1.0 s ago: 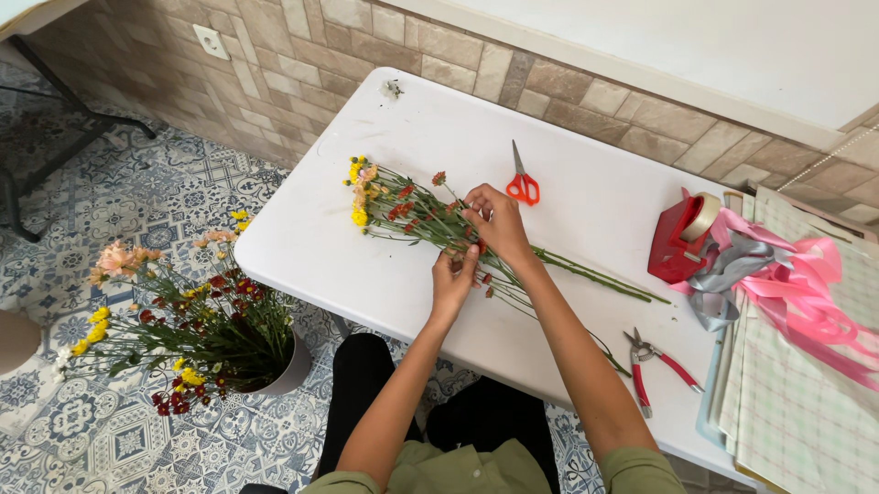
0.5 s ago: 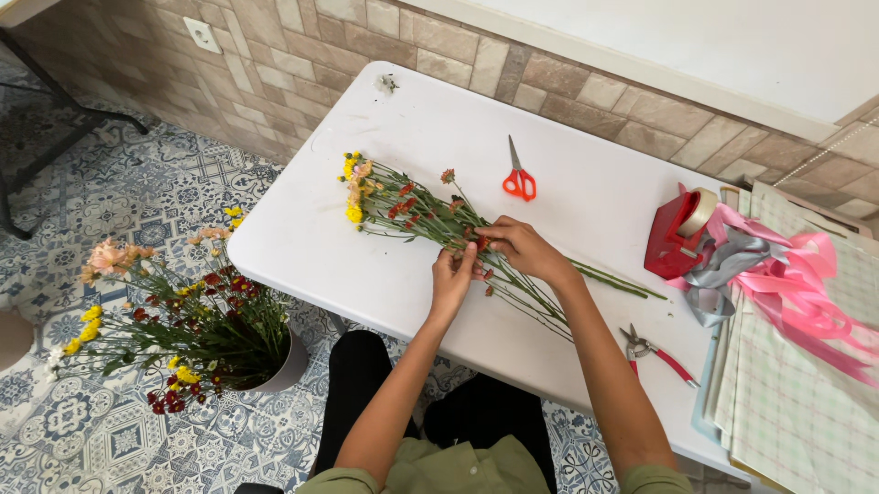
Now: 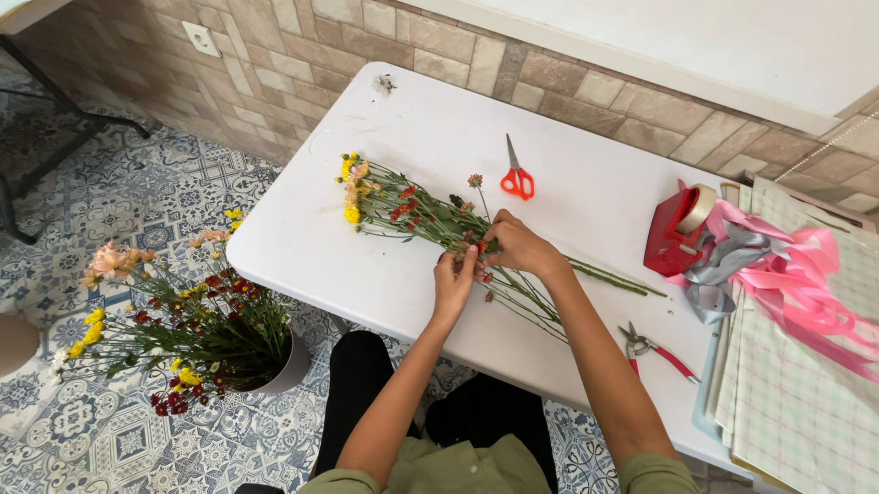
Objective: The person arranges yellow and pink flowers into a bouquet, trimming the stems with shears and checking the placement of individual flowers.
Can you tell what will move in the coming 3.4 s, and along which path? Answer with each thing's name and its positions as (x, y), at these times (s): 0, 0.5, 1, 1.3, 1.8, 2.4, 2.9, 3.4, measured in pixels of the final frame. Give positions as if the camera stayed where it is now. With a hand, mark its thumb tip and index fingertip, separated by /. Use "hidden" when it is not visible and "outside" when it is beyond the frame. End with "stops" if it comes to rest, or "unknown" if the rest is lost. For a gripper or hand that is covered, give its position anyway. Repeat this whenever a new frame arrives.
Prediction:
red flower stem: (486, 255) (485, 254) (481, 252) (480, 247) (481, 245) (488, 245) (490, 244) (494, 239)
left hand: (473, 246)/(477, 255) (473, 246)/(477, 252) (463, 239)/(472, 252) (462, 240)/(476, 242) (465, 245)/(458, 237) (469, 246)/(475, 235) stops
right hand: (486, 266)/(488, 243) (487, 264)/(487, 256) (496, 255)/(498, 246) (491, 245)/(494, 241) (493, 238)/(492, 235) (519, 271)/(520, 255) (523, 266)/(527, 251) (530, 261)/(526, 250)

